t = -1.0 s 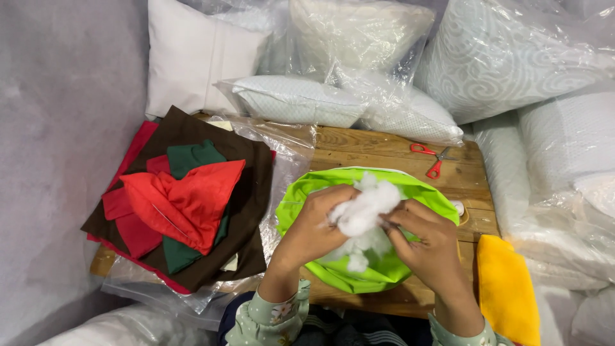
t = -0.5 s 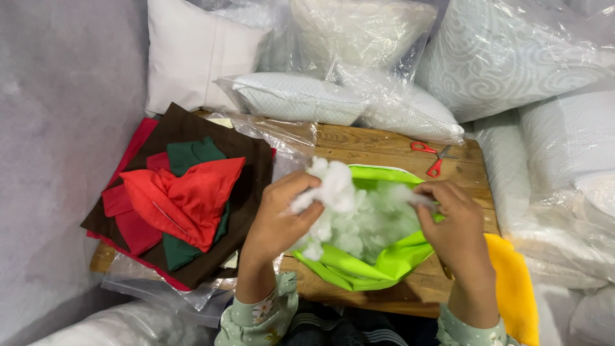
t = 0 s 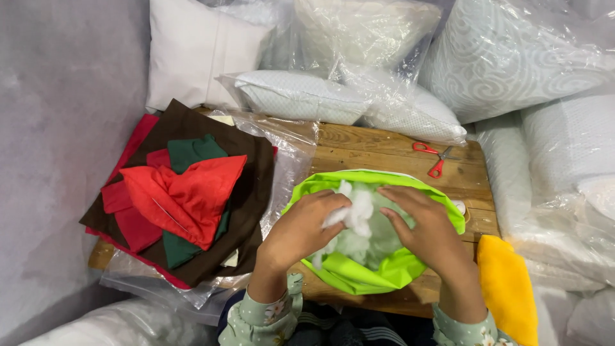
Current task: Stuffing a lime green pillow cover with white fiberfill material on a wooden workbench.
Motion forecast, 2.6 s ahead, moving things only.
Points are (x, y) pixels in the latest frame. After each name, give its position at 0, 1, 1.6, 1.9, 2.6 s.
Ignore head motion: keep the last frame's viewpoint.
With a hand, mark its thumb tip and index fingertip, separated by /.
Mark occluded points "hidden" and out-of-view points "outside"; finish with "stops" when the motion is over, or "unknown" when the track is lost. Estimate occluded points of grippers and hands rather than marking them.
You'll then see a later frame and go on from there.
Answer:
white fiberfill clump: (354, 211) (362, 215) (323, 212) (332, 245) (318, 218)
left hand: (341, 222)/(349, 212) (353, 228)/(357, 195) (322, 218)/(325, 215) (343, 258)/(340, 253) (347, 224)/(337, 221)
right hand: (385, 210)/(377, 195) (375, 239)/(380, 196) (426, 209)/(427, 206) (378, 219)/(366, 211) (422, 211)/(415, 213)

